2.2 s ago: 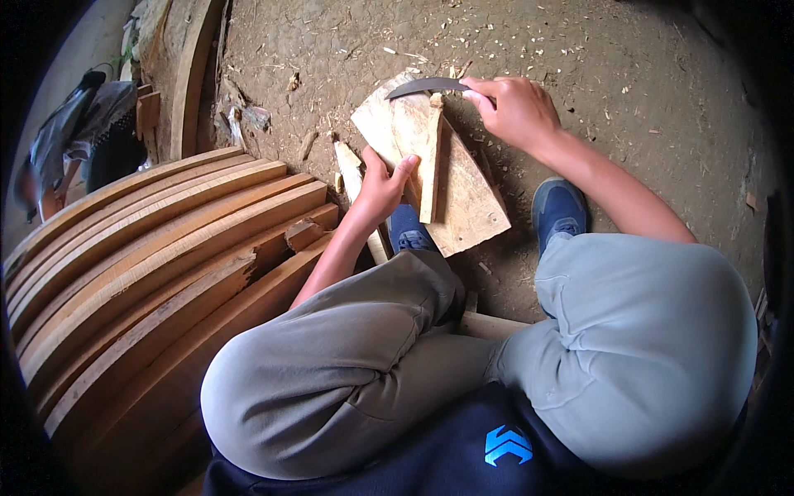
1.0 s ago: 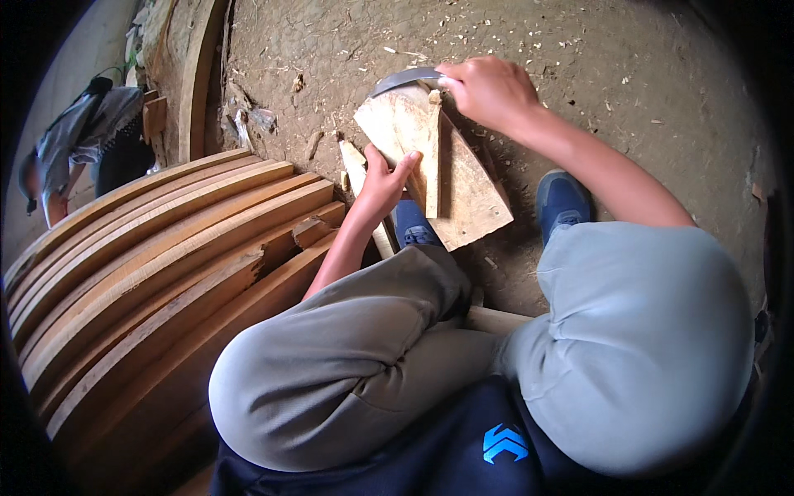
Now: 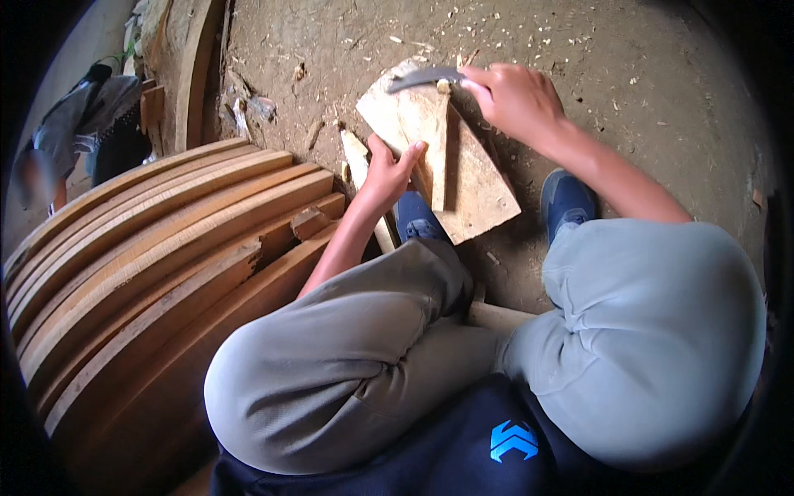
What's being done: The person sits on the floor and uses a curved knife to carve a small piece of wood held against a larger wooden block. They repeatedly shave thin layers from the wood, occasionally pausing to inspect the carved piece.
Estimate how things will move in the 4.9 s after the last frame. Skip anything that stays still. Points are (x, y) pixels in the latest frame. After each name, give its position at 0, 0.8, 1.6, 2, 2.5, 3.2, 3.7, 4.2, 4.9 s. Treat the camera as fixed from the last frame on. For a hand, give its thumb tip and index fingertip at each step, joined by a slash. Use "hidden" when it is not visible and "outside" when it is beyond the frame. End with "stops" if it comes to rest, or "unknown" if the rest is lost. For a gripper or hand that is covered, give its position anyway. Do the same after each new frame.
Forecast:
curved knife: (444, 74) (454, 78) (444, 71) (474, 85) (476, 91) (497, 107) (494, 105) (484, 96) (481, 100)
narrow wooden stick with knobbed end: (440, 146) (441, 150) (444, 151) (443, 151) (444, 154) (471, 183) (480, 180) stops
left hand: (421, 141)/(394, 136) (422, 141)/(396, 138) (422, 140)/(395, 136) (421, 139)/(398, 137) (433, 167)/(376, 136) (426, 159)/(414, 153) (451, 169)/(442, 159) (451, 172)/(440, 163) (450, 173)/(435, 166)
right hand: (465, 85)/(459, 75) (485, 86)/(477, 73) (474, 82)/(465, 73) (503, 94)/(498, 83) (506, 104)/(501, 89) (528, 120)/(520, 105) (526, 120)/(517, 104) (513, 103)/(504, 91) (514, 113)/(505, 98)

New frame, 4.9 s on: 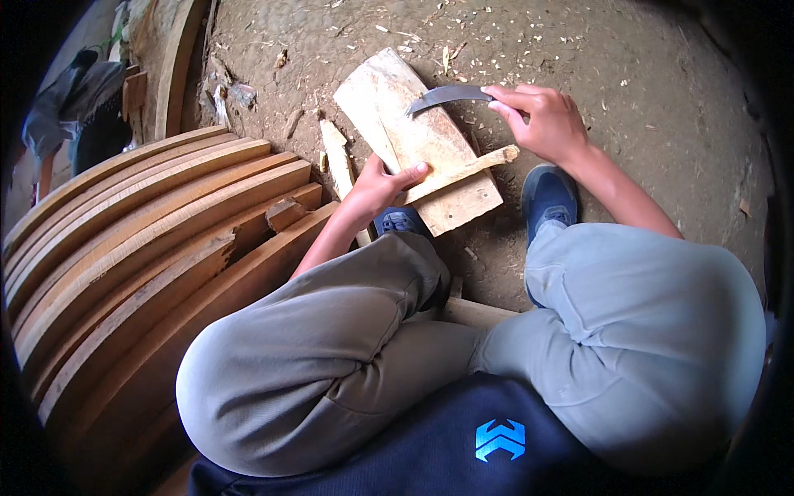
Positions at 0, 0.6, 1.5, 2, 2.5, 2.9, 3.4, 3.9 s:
curved knife: (466, 93) (460, 89) (455, 86) (416, 62) (449, 74) (488, 112) (455, 88) (452, 84)
wide pale wooden block: (418, 141) (414, 140) (414, 142) (414, 144) (418, 159) stops
narrow wooden stick with knobbed end: (459, 175) (454, 171) (435, 178) (433, 178) (436, 197) stops
left hand: (430, 166)/(416, 158) (424, 162)/(414, 152) (427, 164)/(412, 152) (425, 164)/(412, 154) (428, 183)/(414, 164) (428, 189)/(413, 166) (430, 187)/(415, 165) (432, 182)/(415, 159)
right hand: (500, 108)/(491, 92) (493, 105)/(483, 90) (480, 96)/(475, 81) (441, 73)/(435, 62) (480, 86)/(473, 72) (519, 130)/(512, 113) (481, 102)/(476, 89) (480, 98)/(475, 84)

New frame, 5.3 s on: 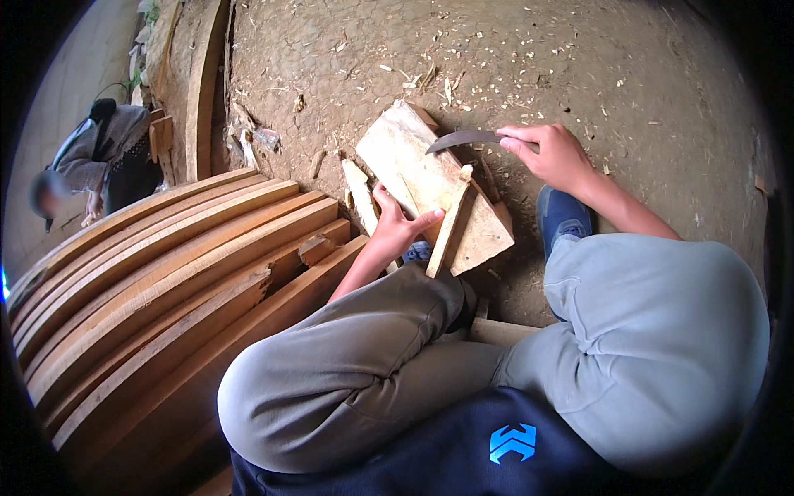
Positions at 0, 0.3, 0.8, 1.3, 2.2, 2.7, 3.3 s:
curved knife: (481, 136) (480, 142) (457, 123) (431, 94) (430, 92) (480, 144) (424, 88)
right hand: (507, 144)/(504, 133) (507, 152)/(505, 140) (480, 133)/(480, 124) (454, 108)/(456, 101) (450, 103)/(453, 96) (506, 152)/(504, 143) (446, 93)/(447, 86)

